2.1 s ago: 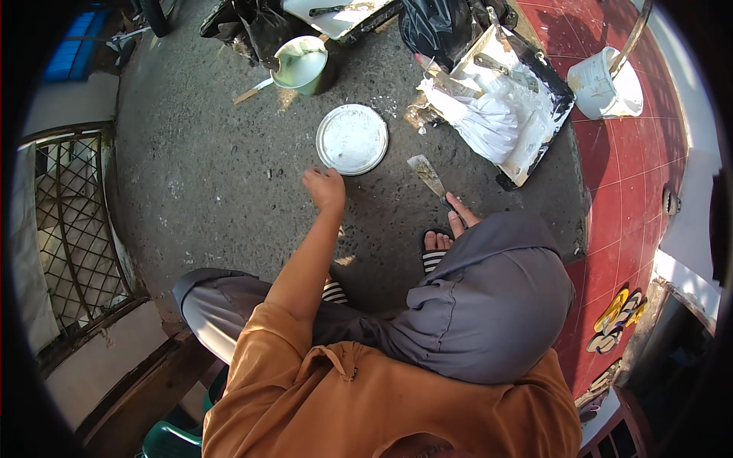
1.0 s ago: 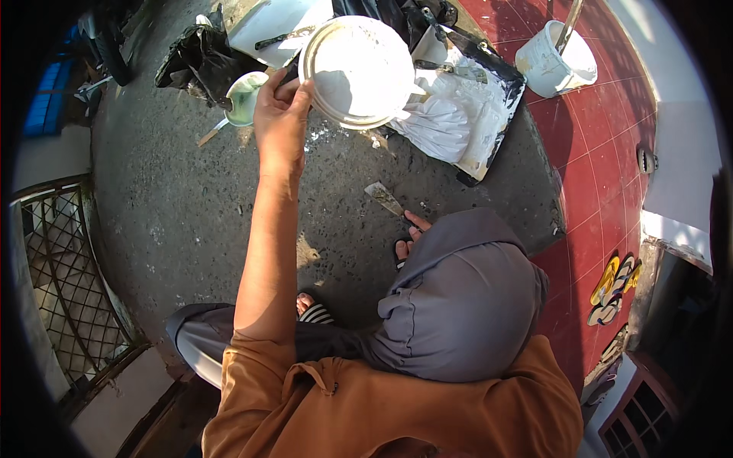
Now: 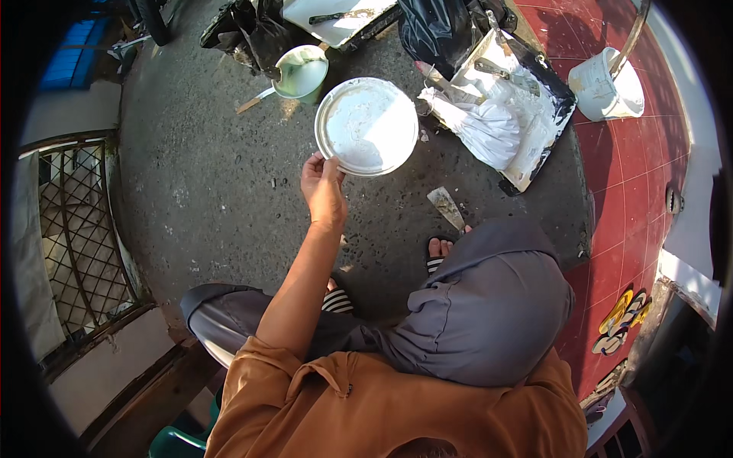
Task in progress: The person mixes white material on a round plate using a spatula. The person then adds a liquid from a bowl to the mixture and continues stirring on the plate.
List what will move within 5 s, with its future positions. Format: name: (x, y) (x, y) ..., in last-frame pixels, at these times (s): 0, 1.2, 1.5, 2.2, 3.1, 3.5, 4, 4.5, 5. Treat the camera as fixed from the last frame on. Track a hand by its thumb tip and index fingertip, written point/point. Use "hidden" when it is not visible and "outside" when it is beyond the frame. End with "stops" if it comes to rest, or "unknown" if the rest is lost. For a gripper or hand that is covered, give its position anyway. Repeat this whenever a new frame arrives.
white round plate (bucket lid): (366, 126) (392, 170) (390, 171) (380, 163) (386, 166) (385, 168) (384, 166) (383, 170) (379, 171)
metal spatula with black handle: (449, 211) (398, 189) (401, 195) (407, 166) (399, 153) (430, 186) (424, 171) stops
left hand: (337, 156)/(330, 151) (368, 190)/(363, 189) (367, 192)/(362, 191) (374, 196)/(365, 192) (362, 188)/(357, 182) (361, 190)/(353, 185) (360, 185)/(341, 170) (354, 182)/(338, 165) (349, 178)/(337, 156)
right hand: (446, 235)/(443, 215) (424, 215)/(414, 202) (423, 217)/(415, 202) (424, 191)/(419, 177) (420, 170)/(412, 159) (446, 210)/(441, 193) (440, 199)/(436, 181) (444, 197)/(438, 178) (450, 195)/(442, 178)

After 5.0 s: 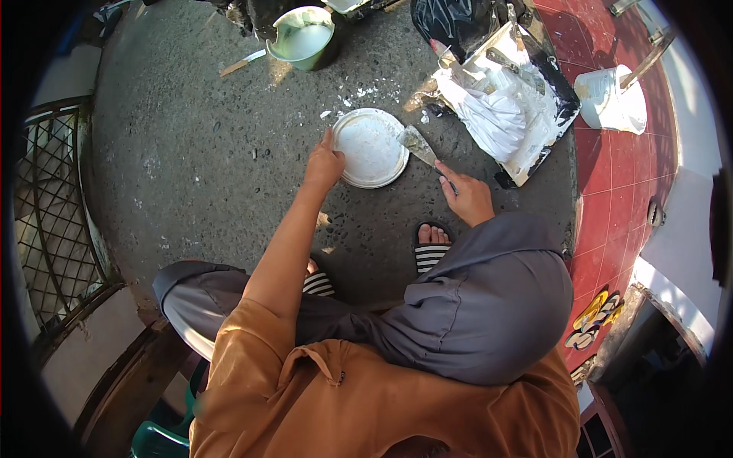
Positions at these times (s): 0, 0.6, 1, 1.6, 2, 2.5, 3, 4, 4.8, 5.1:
white round plate (bucket lid): (369, 148) (366, 149) (372, 143) (361, 142) (406, 33) (504, 64) (472, 92) (563, 92) (362, 126) (366, 130)
metal spatula with black handle: (423, 150) (401, 130) (399, 125) (408, 146) (482, 170) (517, 153) (490, 108) (548, 154) (415, 169) (409, 164)
left hand: (336, 153)/(325, 129) (331, 150)/(323, 126) (333, 149)/(326, 126) (321, 148)/(321, 128) (346, 37)/(344, 15) (473, 71)/(470, 39) (431, 101)/(419, 72) (525, 114)/(540, 85) (332, 141)/(330, 131) (315, 133)/(314, 135)
right hand: (444, 181)/(438, 163) (426, 157)/(416, 139) (418, 150)/(408, 132) (432, 180)/(426, 154) (491, 224)/(493, 194) (520, 199)/(526, 176) (496, 161)/(498, 134) (547, 177)/(547, 156) (434, 203)/(440, 177) (427, 200)/(433, 178)

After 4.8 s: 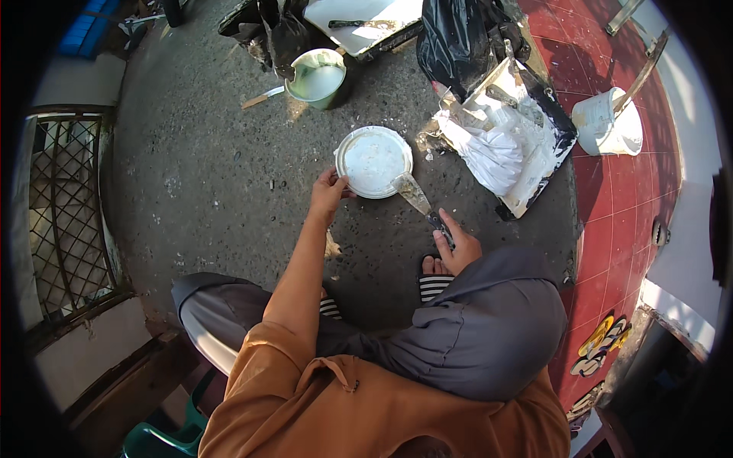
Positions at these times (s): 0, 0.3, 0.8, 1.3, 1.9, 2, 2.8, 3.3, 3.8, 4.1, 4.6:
metal spatula with black handle: (421, 204) (416, 199) (392, 245) (394, 242) (389, 238) stops
green plastic bowl: (317, 79) (317, 79) (317, 78) (310, 85) (318, 117) (325, 121) (346, 135) stops
left hand: (347, 176)/(344, 166) (331, 168)/(330, 169) (308, 87)/(321, 97) (308, 108)/(319, 106) (314, 139)/(324, 139) (318, 143)/(327, 140) (333, 155)/(332, 141) (335, 155)/(329, 139) (336, 156)/(317, 139) stops
right hand: (438, 236)/(444, 212) (432, 233)/(438, 213) (411, 274)/(413, 258) (410, 270)/(415, 256) stops

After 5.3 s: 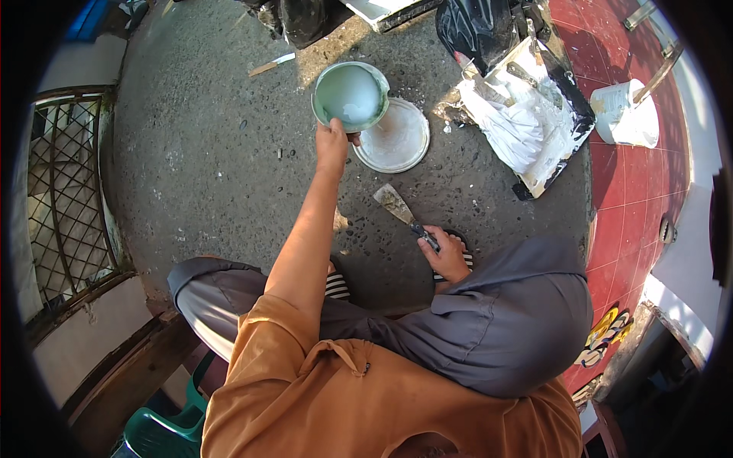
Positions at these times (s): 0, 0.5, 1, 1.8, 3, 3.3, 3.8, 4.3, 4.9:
metal spatula with black handle: (402, 212) (403, 213) (411, 212) (465, 71) outside outside outside (284, 8) (285, 14)
green plastic bowl: (349, 97) (307, 93) (293, 97) stops
black plastic bag with white inner bag: (291, 17) (291, 17) (291, 17) outside outside outside outside (271, 7) (270, 10)
left hand: (335, 119)/(340, 111) (302, 119)/(315, 116) (294, 118)/(305, 120) outside (294, 0)/(299, 3) outside outside (245, 21)/(248, 22) (253, 22)/(255, 19)
right hand: (420, 243)/(426, 229) (421, 244)/(426, 230) (437, 235)/(437, 218) (509, 115)/(497, 97) outside outside outside (292, 12)/(303, 3) outside

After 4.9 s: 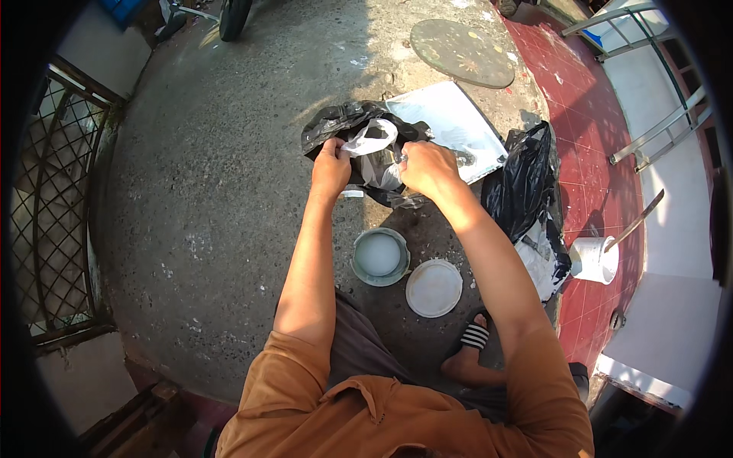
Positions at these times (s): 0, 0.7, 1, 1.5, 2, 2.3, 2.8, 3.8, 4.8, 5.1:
metal spatula with black handle: (393, 174) hidden hidden hidden hidden hidden (401, 166) (403, 165) (415, 176) (439, 198)
left hand: (344, 152)/(343, 147) (338, 144)/(338, 141) (342, 143)/(341, 140) (342, 140)/(341, 137) (349, 140)/(344, 137) (346, 145)/(339, 133) (362, 127)/(349, 119) (359, 130)/(345, 134) (357, 142)/(336, 144) (354, 142)/(334, 147)
right hand: (405, 163)/(411, 158) (393, 162)/(402, 162) (399, 157)/(400, 155) (407, 163)/(410, 159) (399, 164)/(403, 159) (394, 168)/(397, 157) (402, 172)/(402, 169) (423, 179)/(421, 175) (442, 199)/(438, 192) (470, 226)/(463, 218)

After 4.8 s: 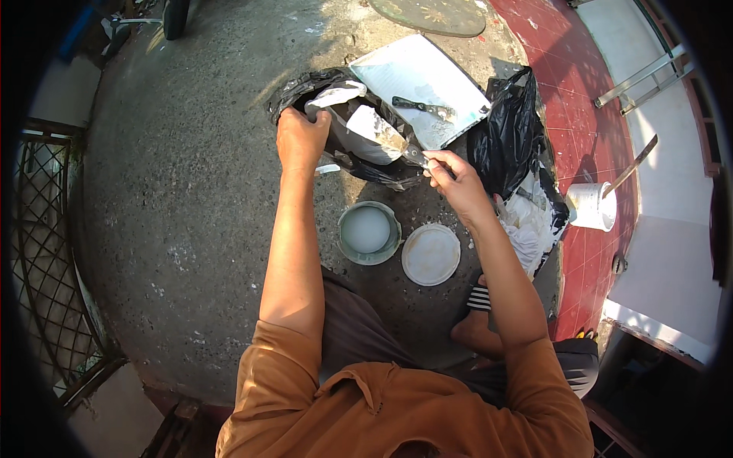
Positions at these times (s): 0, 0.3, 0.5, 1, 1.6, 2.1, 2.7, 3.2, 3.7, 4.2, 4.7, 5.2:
metal spatula with black handle: (395, 141) (425, 161) (451, 183) (472, 244) (454, 273) (456, 272) (454, 268) (455, 266) (471, 213) hidden hidden hidden
left hand: (324, 114)/(302, 119) (321, 115)/(301, 124) (321, 116)/(298, 123) (323, 112)/(294, 107) (328, 106)/(299, 99) (325, 104)/(298, 99) (325, 104)/(300, 99) (324, 102)/(298, 96) (337, 106)/(303, 110) (324, 115)/(302, 113) (320, 124)/(301, 112) (317, 129)/(299, 109)
right hand: (429, 162)/(423, 154) (465, 188)/(456, 180) (489, 214)/(481, 205) (507, 267)/(499, 259) (479, 289)/(475, 283) (481, 285)/(480, 280) (472, 280)/(473, 276) (470, 280)/(472, 275) (504, 241)/(503, 231) (377, 140)/(379, 132) (368, 122)/(365, 121) (355, 126)/(359, 123)

